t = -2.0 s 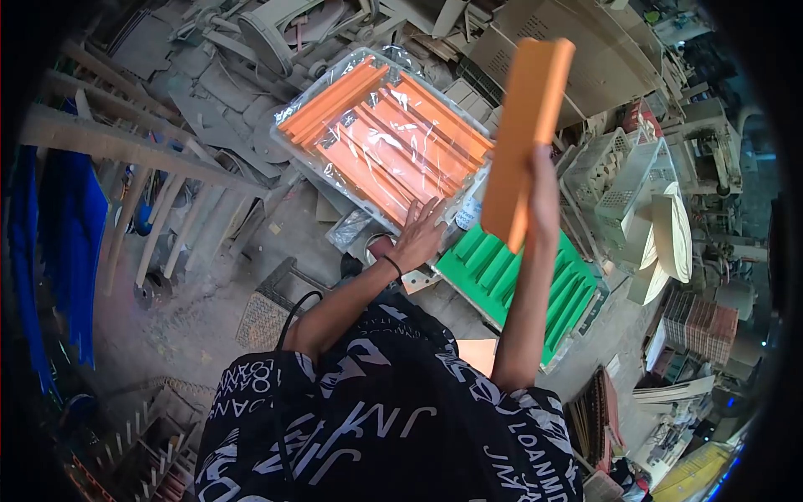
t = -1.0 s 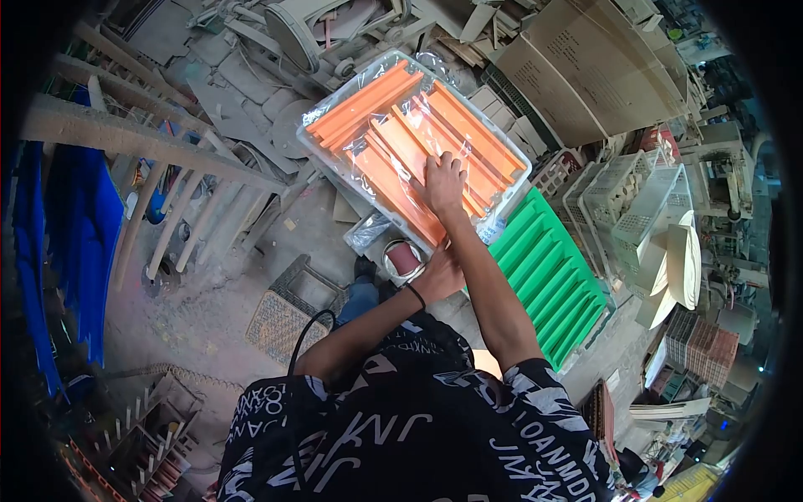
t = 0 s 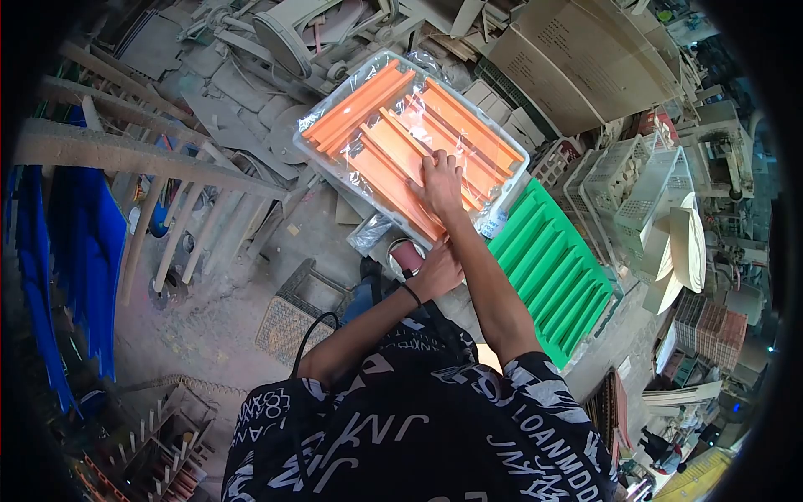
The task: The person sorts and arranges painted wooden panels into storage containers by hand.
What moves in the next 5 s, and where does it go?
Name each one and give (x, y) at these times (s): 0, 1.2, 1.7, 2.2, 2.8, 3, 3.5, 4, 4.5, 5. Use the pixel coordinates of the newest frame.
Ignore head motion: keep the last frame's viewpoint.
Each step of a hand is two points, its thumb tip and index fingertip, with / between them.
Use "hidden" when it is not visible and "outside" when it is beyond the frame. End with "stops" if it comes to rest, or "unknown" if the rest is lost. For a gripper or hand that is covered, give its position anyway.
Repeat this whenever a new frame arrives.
left hand: (471, 266)/(473, 243) (467, 265)/(472, 247) (465, 266)/(467, 252) (464, 267)/(468, 252) (460, 267)/(464, 253) (458, 266)/(461, 254) (426, 264)/(431, 254) (442, 304)/(446, 297) (458, 425)/(456, 424) outside
right hand: (413, 182)/(427, 166) (417, 187)/(429, 165) (423, 189)/(433, 165) (426, 189)/(436, 164) (425, 193)/(436, 164) (431, 182)/(443, 158) (523, 237)/(515, 238) (441, 381)/(437, 382) (422, 424)/(421, 420) (306, 467)/(307, 463)

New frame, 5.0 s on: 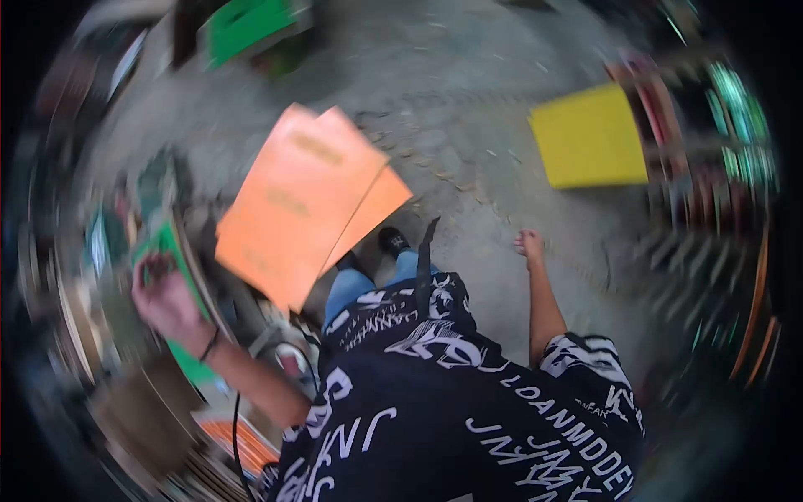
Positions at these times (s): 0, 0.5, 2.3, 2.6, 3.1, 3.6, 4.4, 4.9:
large flat orange board: hidden hidden (762, 310) (763, 308) (756, 328) (747, 327) (697, 224) (552, 218)
curved orange wooden channel piece: hidden hidden hidden hidden hidden (765, 300) (688, 325) (506, 401)
curved orange wooden channel piece: hidden hidden (753, 365) (753, 365) (746, 384) (733, 403) (736, 367) (717, 285)
curved orange wooden channel piece: hidden hidden (772, 295) hidden (768, 318) (760, 329) (727, 258) (534, 298)
curved orange wooden channel piece: hidden hidden (767, 313) (767, 315) (761, 335) (753, 346) (735, 234) (600, 192)
curved orange wooden channel piece: hidden hidden (758, 341) (758, 341) (752, 360) (743, 368) (747, 219) (633, 111)
left hand: (137, 276)/(143, 258) (199, 85)/(217, 68) (722, 261)/(716, 255) (671, 243)/(662, 239) (671, 250)/(664, 244) (635, 315)/(631, 304) (558, 451)/(569, 421) (475, 419)/(480, 390)
right hand: (522, 231)/(519, 230) (444, 320)/(441, 321) (763, 333)/(765, 327) (761, 333)/(763, 330) (752, 360)/(754, 359) (735, 384)/(739, 378) (702, 369)/(708, 348) (629, 325)/(635, 291)

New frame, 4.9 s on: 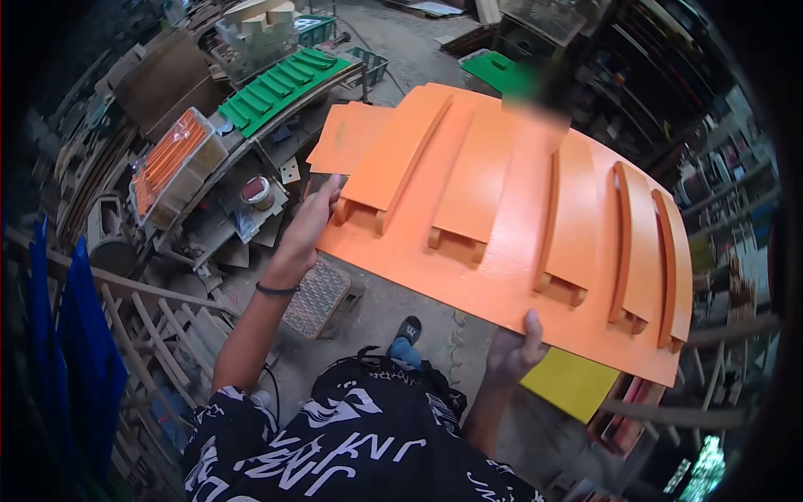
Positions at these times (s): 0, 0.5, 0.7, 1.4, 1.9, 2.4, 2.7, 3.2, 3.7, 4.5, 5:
large flat orange board: (521, 238) (436, 166) (410, 161) (380, 152) (385, 159) (385, 150) (379, 146) stops
curved orange wooden channel piece: (393, 153) (337, 138) (326, 136) (321, 127) (325, 134) (327, 130) (328, 129) (319, 116) (293, 97) (162, 129) (137, 163)
curved orange wooden channel piece: (674, 266) (549, 130) (502, 129) (435, 119) (444, 136) (444, 135) (448, 133) (433, 124) (400, 88) (293, 79) (231, 66)
curved orange wooden channel piece: (477, 176) (388, 144) (370, 141) (351, 132) (353, 140) (353, 134) (353, 135) (353, 135) (353, 135) hidden hidden
curved orange wooden channel piece: (573, 216) (454, 146) (425, 146) (388, 140) (389, 148) (387, 138) (387, 139) (387, 139) (387, 139) hidden hidden
curved orange wooden channel piece: (637, 245) (514, 160) (476, 160) (428, 156) (426, 164) (422, 153) (422, 154) (422, 154) (422, 154) hidden hidden
left hand: (336, 177)/(361, 193) (299, 183)/(319, 193) (295, 173)/(308, 186) (302, 139)/(304, 149) (310, 147)/(312, 159) (322, 137)/(315, 145) (333, 140)/(317, 134) (328, 124)/(315, 123) (297, 100)/(300, 104) (165, 124)/(167, 128) (143, 158)/(144, 159)
right hand: (533, 315)/(560, 290) (455, 209)/(456, 192) (420, 194)/(418, 186) (374, 161)/(375, 164) (379, 172)/(376, 174) (437, 141)/(453, 134) (438, 143)/(456, 136) (423, 132)/(439, 130) (407, 86)/(402, 94) (293, 75)/(290, 82) (229, 65)/(228, 73)

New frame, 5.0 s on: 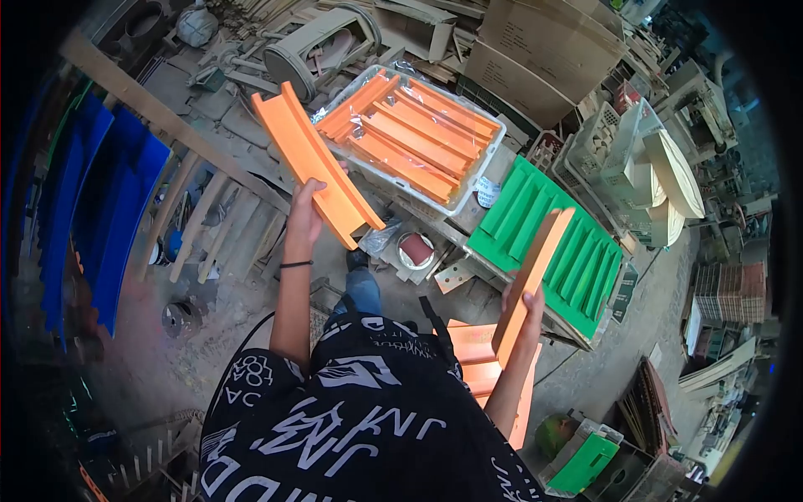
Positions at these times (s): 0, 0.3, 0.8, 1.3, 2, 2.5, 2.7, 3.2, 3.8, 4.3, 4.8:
curved orange wooden channel piece: (316, 166) (338, 125) (414, 173) (430, 172) (418, 212) (414, 227) (413, 229) (413, 230) (412, 229) (412, 229) (423, 231)
curved orange wooden channel piece: (532, 284) (523, 117) (508, 59) (456, 65) (383, 111) (393, 148) (395, 156) (397, 161) (397, 162) (402, 163) (404, 168)
left hand: (322, 183)/(336, 165) (336, 146)/(343, 139) (391, 181)/(406, 173) (399, 179)/(410, 170) (396, 213)/(407, 203) (393, 225)/(404, 217) (393, 229)/(399, 220) (395, 228)/(402, 220) (396, 227)/(422, 208) stops
right hand: (528, 291)/(525, 269) (486, 114)/(521, 91) (472, 51)/(497, 28) (437, 68)/(451, 37) (376, 113)/(388, 82) (386, 148)/(393, 115) (388, 156)/(393, 123) (391, 164)/(397, 130) (393, 165)/(402, 135) (397, 165)/(410, 139) (401, 168)/(416, 145)

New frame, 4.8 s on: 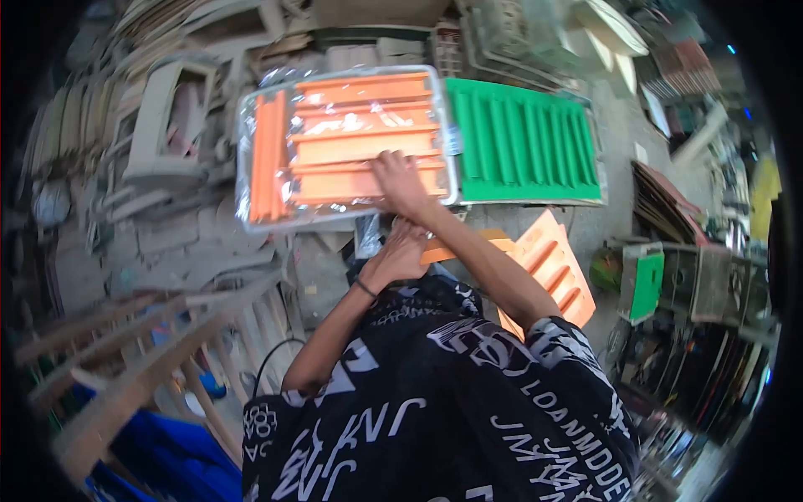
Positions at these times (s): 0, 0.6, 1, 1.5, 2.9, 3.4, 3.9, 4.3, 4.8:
curved orange wooden channel piece: (449, 247) (455, 243) (418, 237) (482, 161) (504, 145) (456, 111) (364, 106) (290, 104) (316, 120)
curved orange wooden channel piece: (364, 182) (341, 185) (368, 187) stops
left hand: (423, 261)/(436, 225) (422, 258)/(432, 238) (410, 251)/(414, 221) (294, 138)/(290, 136) (299, 142)/(305, 131) (302, 139)/(300, 120) (357, 133)/(360, 75) (286, 141)/(267, 103) (307, 147)/(295, 109)
right hand: (376, 198)/(374, 163) (387, 202)/(392, 173) (435, 269)/(424, 226) (495, 199)/(486, 189) (512, 168)/(502, 167) (478, 127)/(470, 113) (379, 93)/(375, 89) (417, 117)/(407, 116) (436, 119)/(435, 102)

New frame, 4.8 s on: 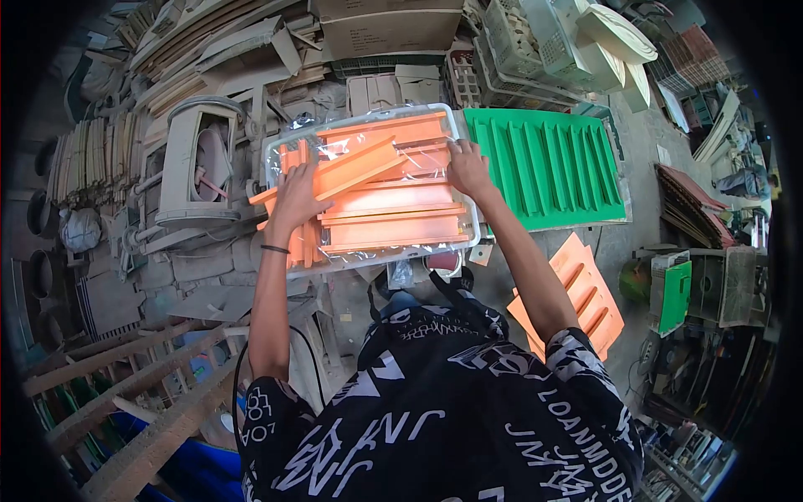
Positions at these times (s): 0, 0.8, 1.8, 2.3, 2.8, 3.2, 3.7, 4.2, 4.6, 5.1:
curved orange wooden channel piece: (336, 176) (389, 161) (391, 174) (408, 173) (413, 176) (406, 186) (401, 193) (397, 193) (419, 190) hidden
left hand: (330, 203)/(315, 165) (386, 180)/(385, 144) (389, 172)/(394, 142) (407, 220)/(413, 192) (410, 220)/(414, 194) (410, 219)/(414, 191) (410, 216)/(413, 185) (410, 218)/(414, 199) (416, 219)/(420, 206) (437, 231)/(426, 221)
right hand: (454, 162)/(452, 144) (492, 151)/(488, 155) (545, 285)/(537, 287) (533, 300)/(525, 301) (529, 300)/(524, 301) (529, 304)/(524, 305) (528, 304)/(522, 304) (530, 305)/(523, 304) (529, 305)/(525, 306) (530, 336)/(524, 335)

